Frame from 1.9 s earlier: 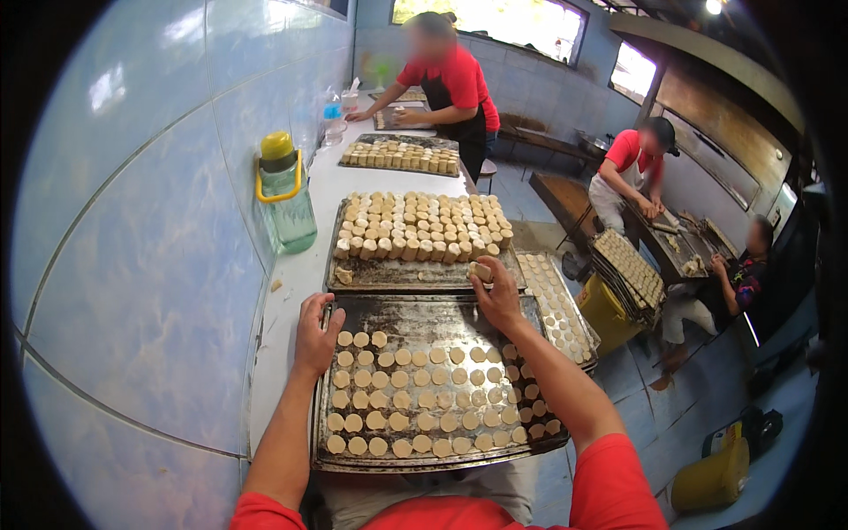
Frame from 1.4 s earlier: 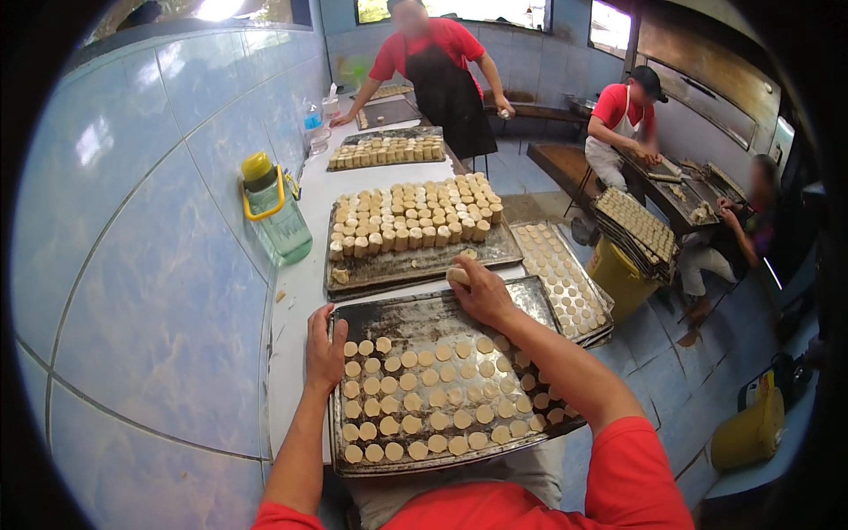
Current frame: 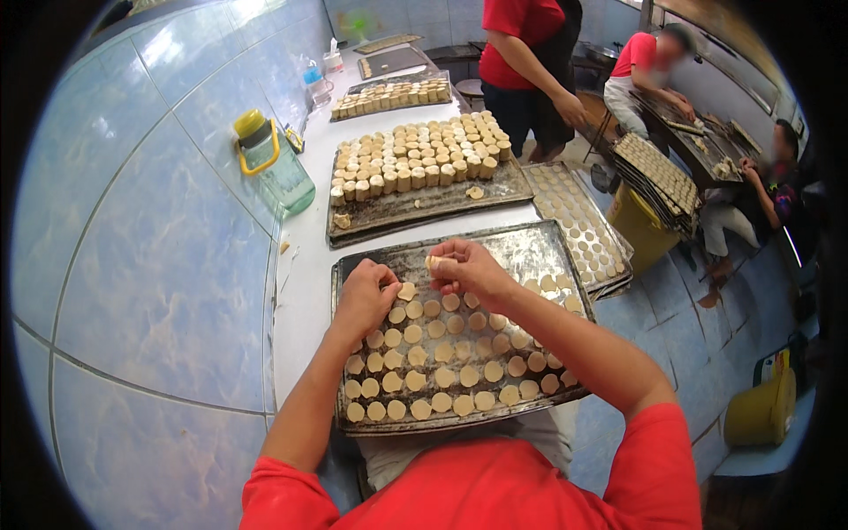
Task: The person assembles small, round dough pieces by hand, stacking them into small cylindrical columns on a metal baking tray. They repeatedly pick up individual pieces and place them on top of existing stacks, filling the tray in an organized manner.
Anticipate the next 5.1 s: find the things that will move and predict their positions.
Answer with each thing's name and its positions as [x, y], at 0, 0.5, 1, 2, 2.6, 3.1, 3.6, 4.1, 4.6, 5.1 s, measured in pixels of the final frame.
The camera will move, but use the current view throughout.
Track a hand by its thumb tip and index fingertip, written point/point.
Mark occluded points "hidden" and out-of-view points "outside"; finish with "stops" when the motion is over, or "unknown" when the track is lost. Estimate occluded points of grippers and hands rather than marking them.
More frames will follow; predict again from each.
small stack of dough discs: [436, 264] [460, 272] [475, 266] [513, 265] [528, 270] [536, 263] [548, 260] [561, 261] [576, 258] [569, 247]
left hand: [399, 281]/[390, 281] [431, 277]/[420, 280] [436, 274]/[428, 275] [482, 267]/[469, 271] [516, 266]/[502, 271] [518, 258]/[513, 265] [523, 263]/[510, 263] [539, 257]/[531, 263] [554, 253]/[539, 253] [542, 235]/[529, 236]
right hand: [430, 263]/[431, 258] [452, 272]/[452, 266] [469, 265]/[466, 255] [506, 268]/[503, 260] [524, 270]/[522, 264] [532, 256]/[528, 254] [544, 262]/[538, 251] [560, 261]/[556, 250] [570, 261]/[569, 250] [570, 249]/[562, 240]

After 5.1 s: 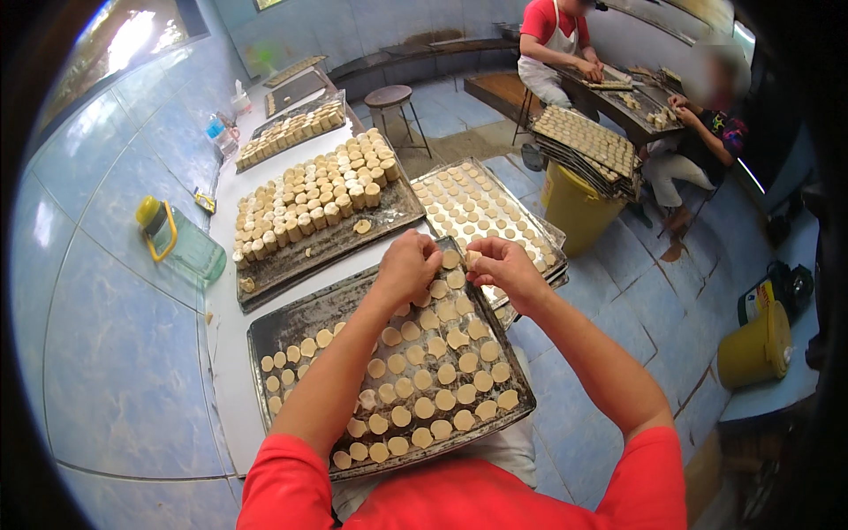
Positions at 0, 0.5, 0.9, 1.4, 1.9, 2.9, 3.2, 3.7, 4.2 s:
small stack of dough discs: [473, 260] [453, 259] [439, 265] [414, 275] [398, 283] [389, 277] hidden hidden hidden
left hand: [442, 253]/[429, 256] [430, 263]/[417, 266] [419, 269]/[408, 273] [402, 282]/[393, 289] [390, 284]/[384, 290] [323, 303]/[313, 312] [243, 303]/[250, 312] [247, 301]/[256, 308] [248, 301]/[255, 305]
right hand: [472, 263]/[466, 253] [450, 263]/[448, 252] [435, 267]/[432, 258] [413, 280]/[411, 266] [399, 283]/[404, 285] [381, 272]/[382, 269] [389, 227]/[386, 216] [344, 236]/[340, 233] [269, 270]/[261, 259]

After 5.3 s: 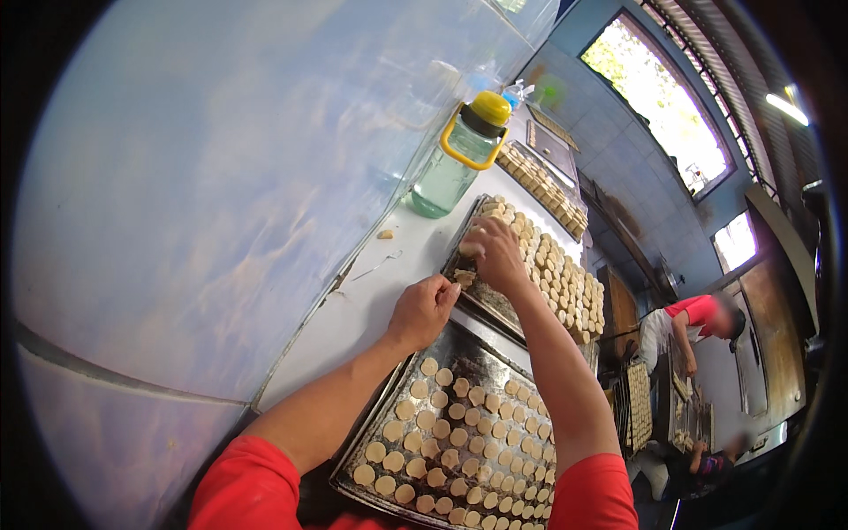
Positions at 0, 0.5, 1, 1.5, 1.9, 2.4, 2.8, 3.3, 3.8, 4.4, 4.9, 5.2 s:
metal baking tray of dough discs: [453, 431] [453, 431] [453, 431] [453, 431] [453, 431] [453, 431] [453, 431] [453, 431] [453, 431] [466, 431] [495, 435] [609, 463]
small stack of dough discs: [469, 246] [497, 307] [520, 358] [510, 372] [504, 371] [479, 358] [475, 356] [464, 345] [561, 470] [564, 516] outside outside
left hand: [458, 287]/[447, 295] [482, 309]/[472, 308] [471, 329]/[464, 329] [499, 365]/[488, 359] [478, 357]/[464, 352] [472, 349]/[457, 344] [439, 332]/[428, 327] [456, 335]/[446, 332] [401, 332]/[406, 322] [336, 388]/[326, 379] [354, 343]/[365, 356] [500, 376]/[480, 391]
right hand: [480, 249]/[471, 234] [488, 310]/[495, 293] [513, 358]/[517, 341] [507, 371]/[504, 358] [501, 368]/[498, 357] [478, 355]/[474, 346] [469, 351]/[468, 341] [466, 341]/[460, 333] [556, 472]/[558, 462] [539, 525]/[536, 522] outside/[525, 523] outside

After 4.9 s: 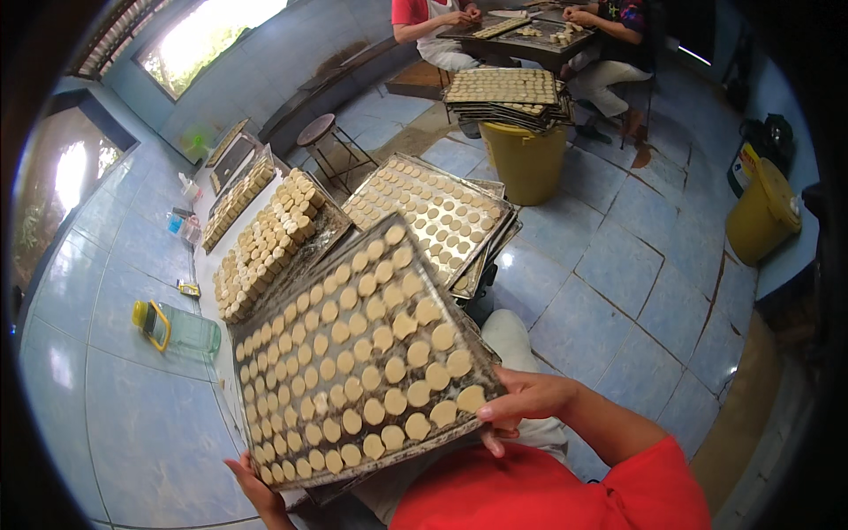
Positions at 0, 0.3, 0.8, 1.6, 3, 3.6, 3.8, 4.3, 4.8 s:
metal baking tray of dough discs: [351, 360] [418, 231] [464, 147] [422, 213] stops
dark worn metal baking tray: hidden [371, 406] [371, 406] [370, 357] stops
small stack of dough discs: [540, 335] [584, 337] [524, 234] hidden [500, 339] [476, 361] [474, 365] [453, 383] [424, 408]
left hand: [223, 456]/[257, 441] [238, 388]/[280, 382] [330, 400]/[342, 399] [412, 428]/[388, 400] [463, 346]/[457, 345] [458, 371]/[452, 372] [440, 373]/[431, 375] [426, 397]/[420, 399] [410, 421]/[407, 421]
right hand: [482, 411]/[449, 380] [580, 311]/[543, 288] [518, 213]/[513, 195] [486, 290]/[487, 291] [495, 352]/[489, 330] [477, 375]/[467, 352] [470, 379]/[462, 356] [456, 397]/[442, 375] [428, 417]/[417, 395]

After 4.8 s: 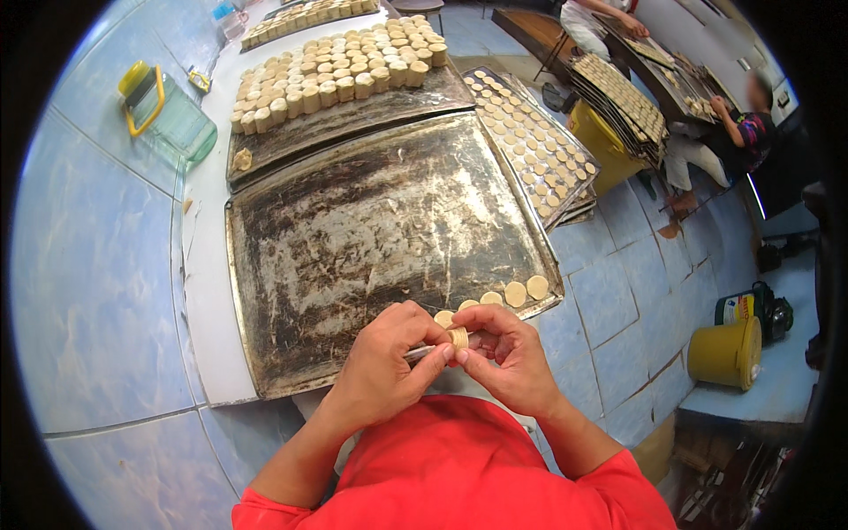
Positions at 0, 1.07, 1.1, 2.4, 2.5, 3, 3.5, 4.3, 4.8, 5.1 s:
small stack of dough discs: [458, 339] [436, 354] [435, 355] [366, 369] [362, 366] [324, 379] hidden hidden hidden hidden
small stack of dough discs: hidden hidden hidden hidden hidden hidden hidden [374, 71] [405, 79] [370, 111]
left hand: [441, 348]/[436, 347] [419, 359]/[408, 358] [416, 356]/[404, 355] [332, 365]/[322, 367] [325, 364]/[314, 366] [312, 385]/[302, 386] [233, 334]/[218, 305] [215, 230]/[221, 220] [234, 224]/[232, 222] [237, 226]/[234, 224]
right hand: [459, 351]/[457, 320] [440, 357]/[447, 348] [439, 356]/[445, 348] [371, 370]/[372, 369] [366, 370]/[369, 368] [330, 380]/[330, 381] [526, 208]/[527, 177] [500, 175]/[514, 118] [405, 89]/[419, 50] [376, 122]/[382, 105]

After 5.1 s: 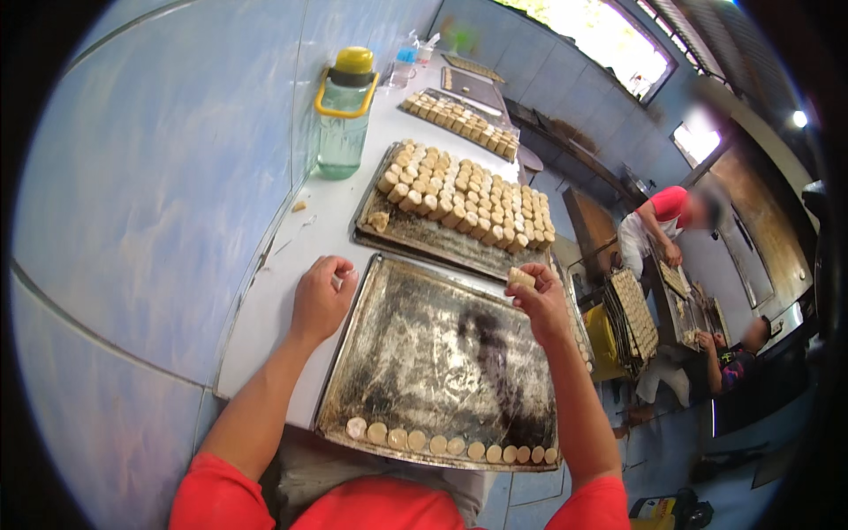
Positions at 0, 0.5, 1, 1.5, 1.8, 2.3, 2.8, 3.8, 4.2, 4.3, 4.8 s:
small stack of dough discs: [521, 280] [403, 396] [390, 410] [394, 409] [398, 415] [424, 422] [449, 425] [482, 434] [500, 437] [505, 436] [529, 442]
left hand: [352, 277]/[346, 271] [382, 393]/[376, 391] [336, 412]/[328, 409] [337, 383]/[332, 381] [374, 407]/[369, 404] [389, 407]/[382, 406] [417, 416]/[409, 412] [470, 430]/[461, 425] [484, 429]/[475, 423] [478, 422]/[470, 418] [495, 422]/[488, 420]
right hand: [511, 284]/[517, 271] [390, 400]/[396, 379] [381, 413]/[384, 393] [382, 411]/[384, 393] [390, 418]/[392, 400] [413, 424]/[414, 404] [439, 431]/[441, 411] [478, 440]/[480, 423] [494, 442]/[496, 428] [499, 443]/[501, 428] [520, 444]/[520, 435]

